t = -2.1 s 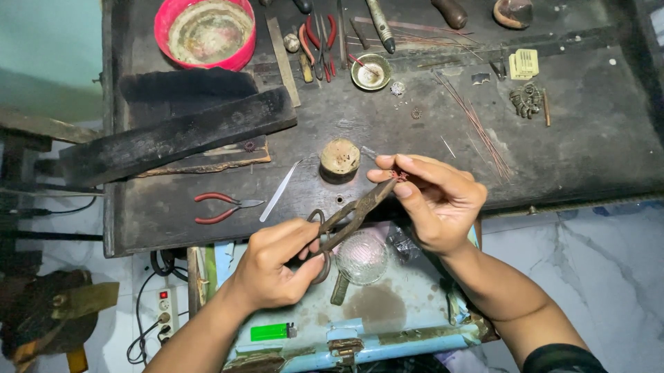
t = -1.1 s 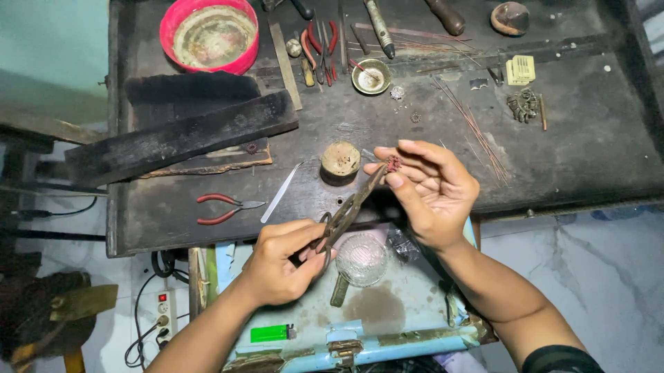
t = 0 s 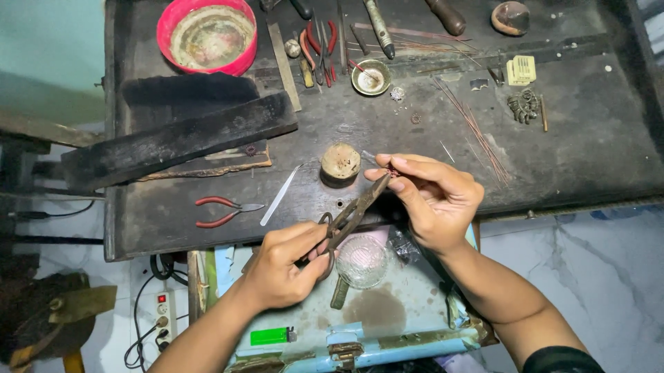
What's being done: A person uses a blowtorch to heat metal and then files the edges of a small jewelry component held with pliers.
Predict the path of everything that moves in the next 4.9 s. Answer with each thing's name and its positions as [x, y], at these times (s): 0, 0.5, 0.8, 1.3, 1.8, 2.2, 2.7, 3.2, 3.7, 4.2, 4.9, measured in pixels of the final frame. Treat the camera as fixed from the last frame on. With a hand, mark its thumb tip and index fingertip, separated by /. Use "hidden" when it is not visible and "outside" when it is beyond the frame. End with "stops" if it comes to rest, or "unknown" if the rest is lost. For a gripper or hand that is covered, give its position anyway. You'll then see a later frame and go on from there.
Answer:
rusty metal shears: [357, 209] [356, 210] [356, 211] [357, 208] [342, 208] [340, 208] [344, 209] [355, 211] stops
left hand: [328, 251]/[331, 247] [328, 258]/[339, 241] [326, 259]/[339, 240] [325, 258]/[338, 245] [325, 255]/[333, 235] [324, 253]/[332, 233] [330, 246]/[326, 247] [320, 261]/[331, 241] [320, 262]/[331, 241] [320, 261]/[327, 249] [322, 260]/[333, 243]
right hand: [390, 182]/[393, 163] [392, 184]/[402, 164] [392, 185]/[400, 167] [393, 180]/[403, 164] [402, 183]/[424, 166] [403, 189]/[442, 163] [400, 184]/[447, 159] [399, 186]/[414, 174] [396, 187]/[409, 175] [393, 186]/[405, 175] [389, 186]/[402, 182]

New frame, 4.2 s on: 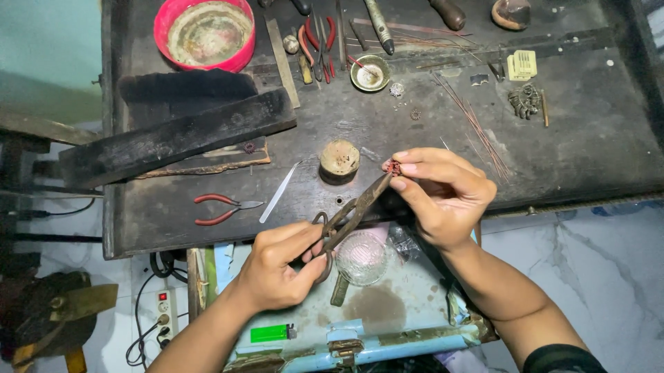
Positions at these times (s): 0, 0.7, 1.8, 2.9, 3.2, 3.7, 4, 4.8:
rusty metal shears: [355, 208] [353, 207] [351, 206] [352, 207] [352, 206] [342, 205] [349, 210] [345, 204]
small copper wire jewelry piece: [393, 168] [390, 167] [390, 168] [391, 167] [390, 165] [399, 167] [412, 169] [413, 166]
left hand: [320, 258]/[326, 246] [321, 257]/[332, 240] [320, 257]/[332, 240] [321, 246]/[319, 245] [321, 246]/[321, 247] [320, 248]/[327, 242] [323, 247]/[328, 241] [321, 242]/[323, 235]
right hand: [393, 183]/[405, 171] [389, 183]/[402, 178] [388, 182]/[403, 174] [385, 181]/[402, 179] [385, 178]/[402, 177] [394, 174]/[421, 173] [406, 176]/[440, 175] [404, 176]/[431, 165]

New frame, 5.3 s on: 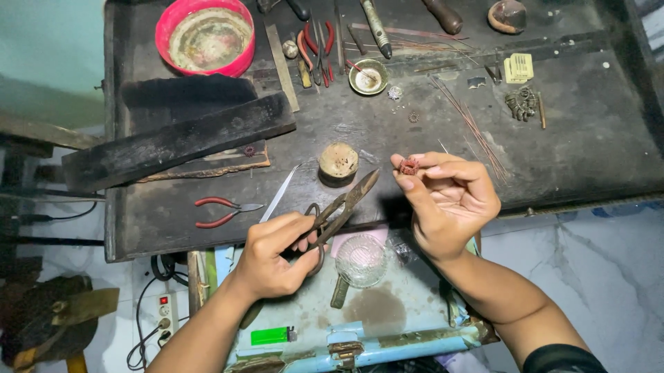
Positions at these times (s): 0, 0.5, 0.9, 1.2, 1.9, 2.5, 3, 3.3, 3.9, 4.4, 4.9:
small copper wire jewelry piece: [408, 167] [407, 166] [406, 164] [406, 165] [405, 167] [400, 169] [395, 170] [392, 170] stops
right hand: [403, 173]/[432, 173] [392, 172]/[422, 171] [396, 171]/[425, 169] [399, 172]/[431, 175] [398, 175]/[430, 175] [398, 178]/[413, 169] [393, 179]/[408, 166] [386, 183]/[398, 170] [383, 186]/[396, 173] [383, 182]/[396, 172] [379, 184]/[391, 176]

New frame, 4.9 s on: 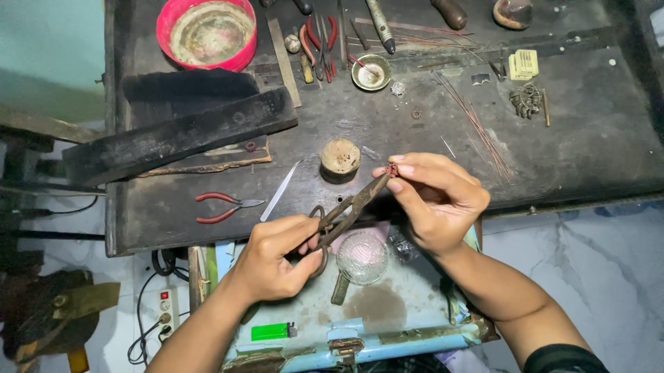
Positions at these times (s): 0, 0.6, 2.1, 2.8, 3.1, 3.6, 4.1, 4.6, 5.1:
rusty metal shears: [353, 206] [353, 205] [353, 206] [337, 202] [336, 202] [338, 203] [338, 203] [331, 199] [345, 214]
small copper wire jewelry piece: [391, 169] [391, 167] [391, 167] [409, 171] [406, 172] [406, 168] [406, 172] [404, 168] [407, 174]
left hand: [325, 247]/[324, 243] [322, 243]/[322, 246] [323, 244]/[324, 244] [316, 239]/[318, 237] [316, 239]/[320, 234] [318, 241]/[319, 238] [318, 241]/[319, 237] [330, 233]/[327, 230] [331, 252]/[333, 236]
right hand: [381, 182]/[394, 174] [382, 180]/[396, 172] [382, 179]/[395, 172] [417, 176]/[427, 159] [414, 175]/[432, 151] [414, 175]/[431, 152] [423, 176]/[427, 149] [410, 175]/[415, 161] [404, 186]/[424, 169]

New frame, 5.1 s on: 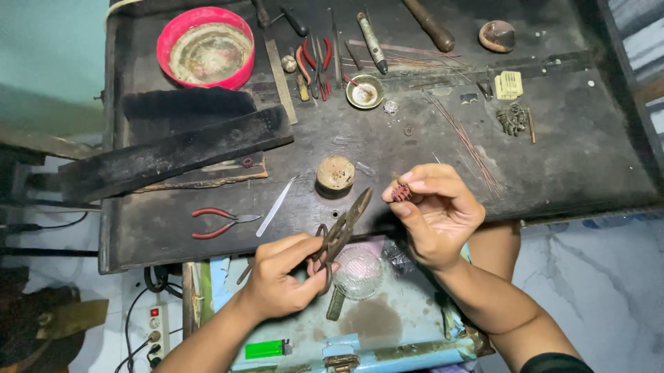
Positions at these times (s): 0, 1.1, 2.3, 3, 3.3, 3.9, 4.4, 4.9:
rusty metal shears: [341, 230] [353, 228] [342, 215] stops
small copper wire jewelry piece: [402, 192] [403, 189] [394, 176] [390, 177] [390, 177] [394, 177] stops
left hand: [328, 267]/[331, 251] [320, 269]/[323, 244] [309, 257]/[311, 223] stops
right hand: [399, 203]/[417, 187] [398, 205]/[430, 184] [397, 187]/[409, 176] [390, 187]/[400, 183] [392, 187]/[403, 184] [395, 189]/[411, 176] [394, 190]/[410, 180] [397, 189]/[415, 175]

